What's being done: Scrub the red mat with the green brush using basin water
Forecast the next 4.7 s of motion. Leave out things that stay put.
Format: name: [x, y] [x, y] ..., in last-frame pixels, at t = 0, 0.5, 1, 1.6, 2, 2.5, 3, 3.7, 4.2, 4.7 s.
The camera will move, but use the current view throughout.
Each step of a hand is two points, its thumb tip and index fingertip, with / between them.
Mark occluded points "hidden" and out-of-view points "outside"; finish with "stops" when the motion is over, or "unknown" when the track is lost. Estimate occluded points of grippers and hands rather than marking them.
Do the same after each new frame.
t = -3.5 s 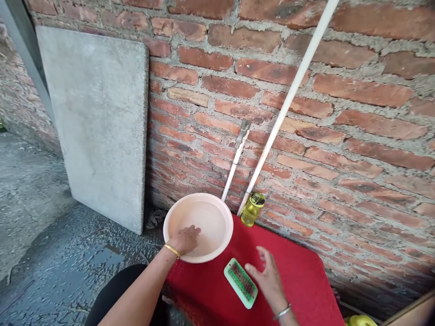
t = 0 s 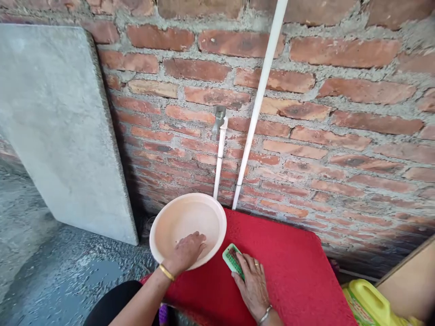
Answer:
green scrub brush: [235, 263] [324, 268] [233, 232] [324, 256] [234, 223] [270, 225] [304, 241] [266, 246] [360, 312] [370, 322]
left hand: [202, 244]/[204, 241] [213, 252]/[215, 247] [210, 267]/[214, 242] [209, 263]/[215, 245] [209, 266]/[214, 244] [206, 264]/[212, 246] [206, 263]/[212, 244] [207, 261]/[212, 242] stops
right hand: [236, 272]/[235, 254] [323, 270]/[331, 265] [235, 240]/[237, 227] [320, 255]/[328, 253] [235, 229]/[237, 219] [269, 230]/[272, 222] [300, 244]/[305, 238] [266, 253]/[268, 243] [356, 303]/[362, 307] [369, 312]/[372, 319]

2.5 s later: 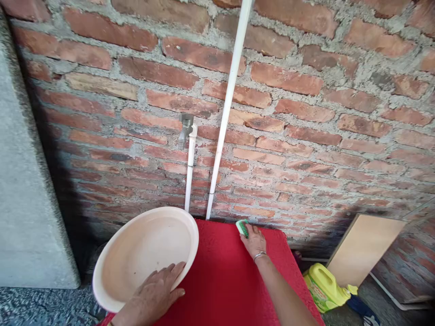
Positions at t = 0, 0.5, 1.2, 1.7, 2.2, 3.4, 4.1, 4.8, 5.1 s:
green scrub brush: [243, 229] [273, 240] [240, 252] [317, 294] [324, 301] outside outside [235, 308] [299, 299]
right hand: [243, 235]/[245, 226] [270, 243]/[274, 237] [241, 259]/[242, 249] [314, 287]/[318, 289] [323, 292]/[325, 297] [330, 321]/[337, 320] outside [235, 321]/[233, 295] [296, 300]/[300, 288]

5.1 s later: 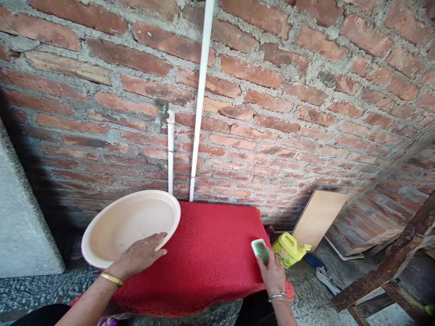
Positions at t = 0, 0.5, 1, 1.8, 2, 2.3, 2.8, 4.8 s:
green scrub brush: [262, 253] [202, 263] [194, 248] [209, 263] [184, 280] [241, 258] [235, 249] [179, 228]
right hand: [260, 253]/[264, 247] [203, 269]/[206, 255] [195, 253]/[197, 240] [209, 270]/[214, 256] [185, 289]/[186, 270] [239, 263]/[244, 253] [235, 254]/[240, 244] [182, 232]/[181, 222]

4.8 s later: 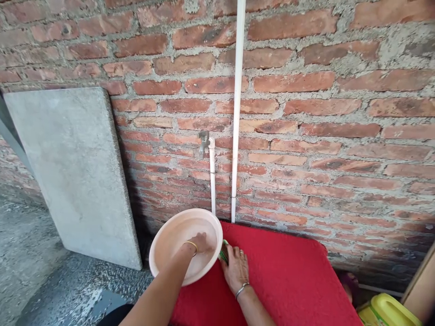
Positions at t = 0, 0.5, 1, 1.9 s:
green scrub brush: [224, 254] [300, 259] [273, 244] [335, 262]
right hand: [226, 259]/[226, 247] [301, 262]/[304, 255] [273, 247]/[275, 239] [331, 258]/[343, 259]

